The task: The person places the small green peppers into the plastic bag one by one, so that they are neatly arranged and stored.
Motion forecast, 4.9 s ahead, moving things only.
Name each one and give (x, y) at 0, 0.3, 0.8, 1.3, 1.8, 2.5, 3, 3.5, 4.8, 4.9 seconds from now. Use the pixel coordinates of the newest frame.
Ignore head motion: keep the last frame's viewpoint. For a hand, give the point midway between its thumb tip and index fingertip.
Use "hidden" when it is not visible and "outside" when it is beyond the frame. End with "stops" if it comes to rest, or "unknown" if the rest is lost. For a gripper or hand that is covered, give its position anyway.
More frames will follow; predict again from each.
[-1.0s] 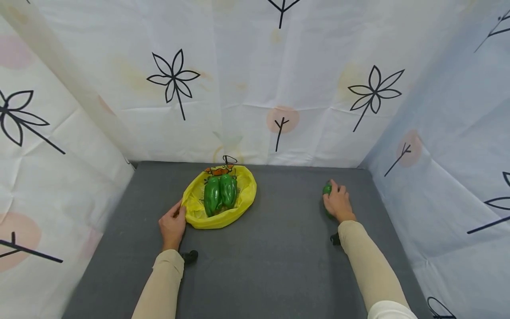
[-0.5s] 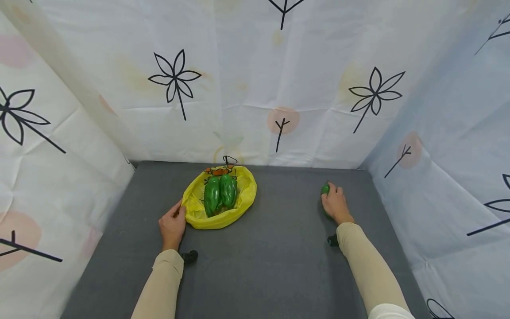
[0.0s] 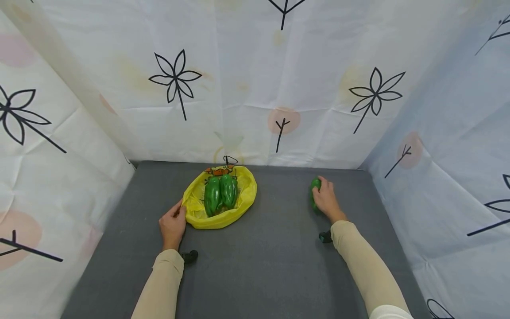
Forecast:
small green pepper: (316, 192) (310, 189) (299, 188) (288, 187) (279, 185) (263, 182) (249, 185) (239, 185) (223, 187) (222, 187)
right hand: (317, 181) (312, 177) (301, 174) (289, 173) (280, 171) (263, 168) (250, 171) (239, 172) (222, 173) (222, 173)

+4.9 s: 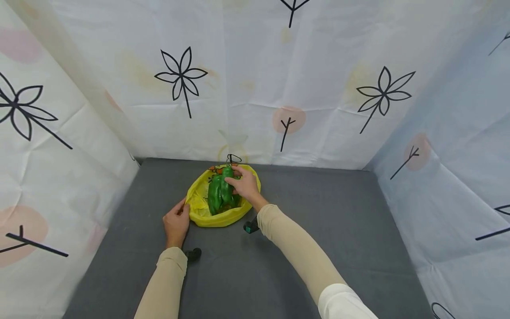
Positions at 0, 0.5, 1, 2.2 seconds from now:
right hand: (226, 172) (225, 173) (226, 174) (242, 171)

